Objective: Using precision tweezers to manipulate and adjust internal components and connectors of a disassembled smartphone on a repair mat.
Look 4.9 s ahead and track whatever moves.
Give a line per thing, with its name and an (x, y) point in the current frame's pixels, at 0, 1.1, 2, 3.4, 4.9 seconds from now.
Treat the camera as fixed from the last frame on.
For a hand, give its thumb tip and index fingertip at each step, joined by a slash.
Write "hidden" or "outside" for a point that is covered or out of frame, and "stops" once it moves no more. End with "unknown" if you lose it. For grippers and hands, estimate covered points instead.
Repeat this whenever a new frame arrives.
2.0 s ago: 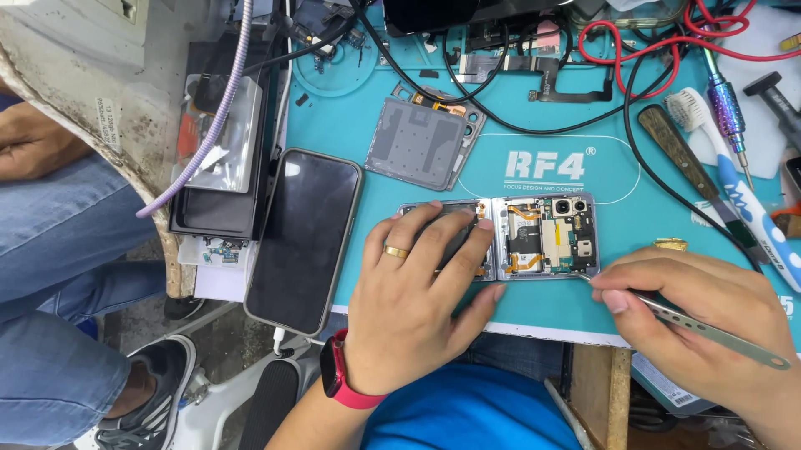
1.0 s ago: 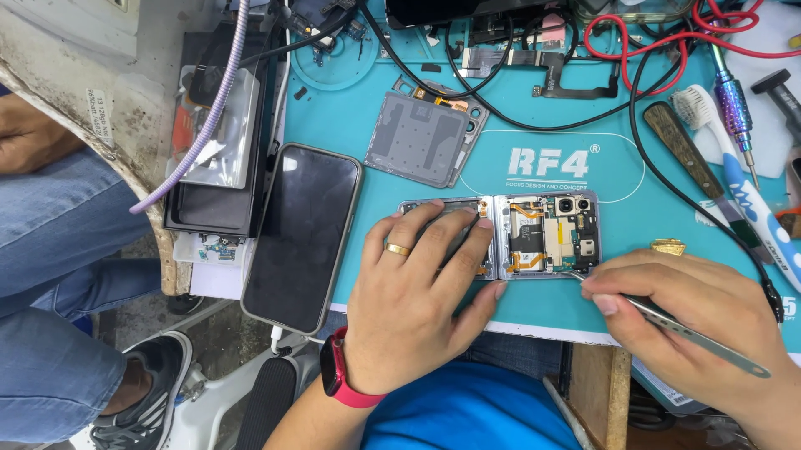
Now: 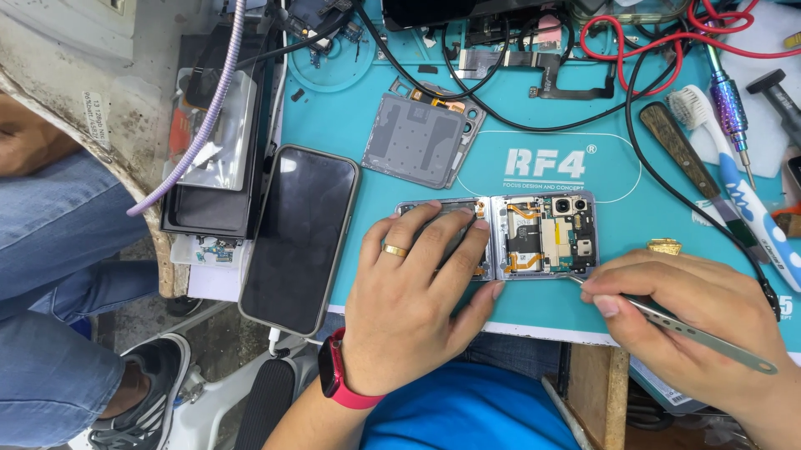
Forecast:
metal precision tweezers: (678, 325) (681, 324) (683, 324) (702, 254) (690, 285)
left hand: (501, 280)/(484, 227) (501, 280)/(483, 227) (500, 279)/(482, 227) (508, 296)/(501, 229) (500, 287)/(494, 232)
right hand: (603, 301)/(589, 292) (604, 295)/(591, 287) (606, 294)/(594, 287) (653, 269)/(663, 243) (613, 288)/(607, 274)

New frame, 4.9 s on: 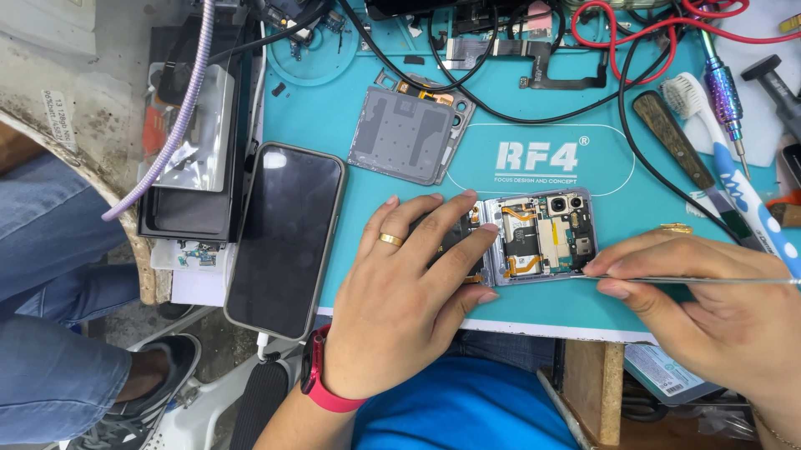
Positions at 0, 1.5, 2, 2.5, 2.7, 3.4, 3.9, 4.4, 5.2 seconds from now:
right hand: (609, 285)/(604, 270) (598, 284)/(588, 280) stops

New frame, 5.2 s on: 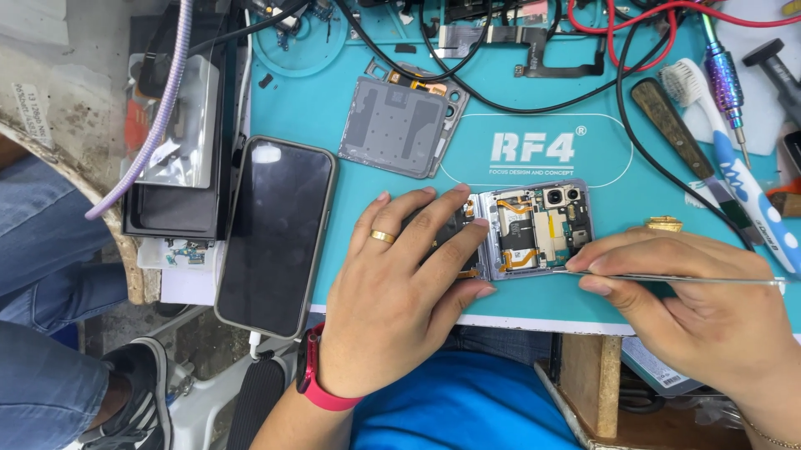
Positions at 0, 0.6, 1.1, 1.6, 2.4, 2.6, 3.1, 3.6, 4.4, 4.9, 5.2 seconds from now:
metal precision tweezers: (673, 278) (679, 273) (672, 277) (680, 273) (678, 295) (709, 290) (723, 298) (670, 273) (678, 387) (704, 335) (668, 312)
left hand: (494, 282)/(481, 225) (493, 283)/(481, 226) (494, 284)/(482, 226) (492, 282)/(481, 230) (495, 282)/(483, 225) (503, 297)/(493, 245) (567, 384)/(582, 374) (501, 363)/(506, 342) (566, 369)/(576, 329) (463, 308)/(497, 300) (459, 269)/(457, 264)
right hand: (593, 278)/(586, 273) (594, 276)/(591, 267) (594, 280)/(584, 275) (597, 277)/(595, 264) (595, 280)/(587, 279) (624, 284)/(643, 272) (624, 288)/(636, 273) (596, 283)/(591, 268) (615, 374)/(615, 341) (664, 321)/(649, 293) (620, 285)/(605, 252)

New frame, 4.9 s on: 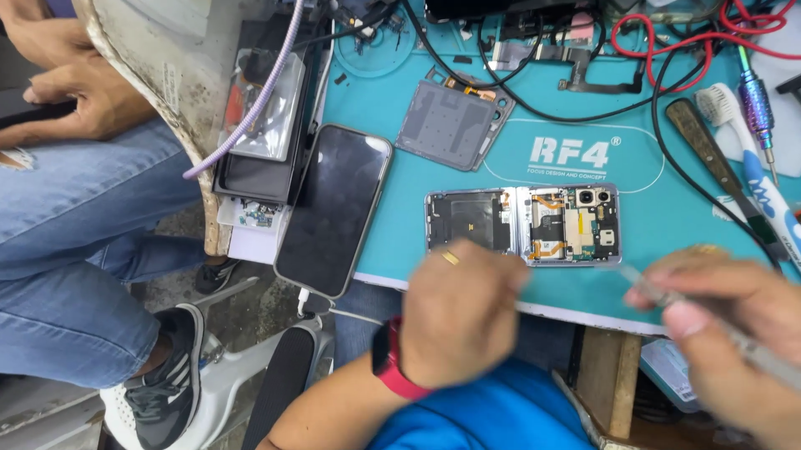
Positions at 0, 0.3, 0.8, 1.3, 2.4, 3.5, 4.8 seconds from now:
metal precision tweezers: (713, 328) (681, 305) (606, 243) (596, 243) (581, 245) (600, 248) (610, 250)
left hand: (490, 280)/(522, 275) (490, 245)/(489, 241) (525, 268)/(494, 195) (526, 271)/(496, 194) (531, 265)/(497, 189) (531, 266)/(498, 191) (528, 264)/(514, 194)
right hand: (676, 313)/(665, 286) (637, 278)/(627, 248) (569, 217)/(559, 200) (554, 221)/(547, 201) (551, 230)/(544, 212) (568, 223)/(558, 204) (571, 223)/(562, 203)

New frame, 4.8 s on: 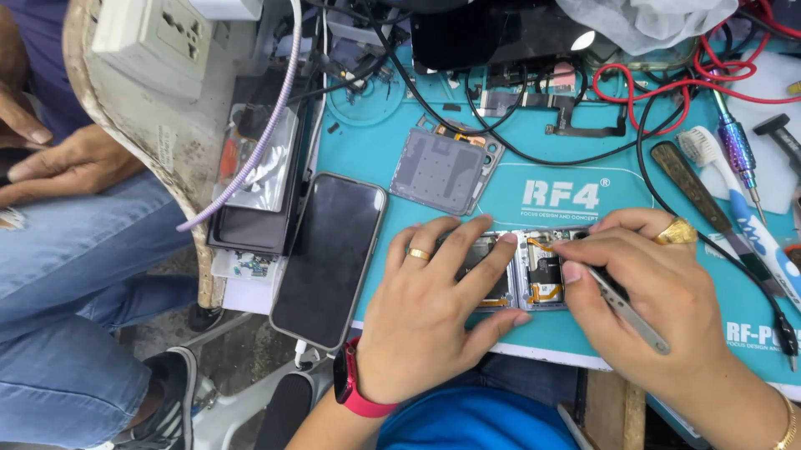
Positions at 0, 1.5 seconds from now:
metal precision tweezers: (609, 295) (717, 297)
right hand: (568, 268)/(559, 247) (650, 254)/(640, 253)

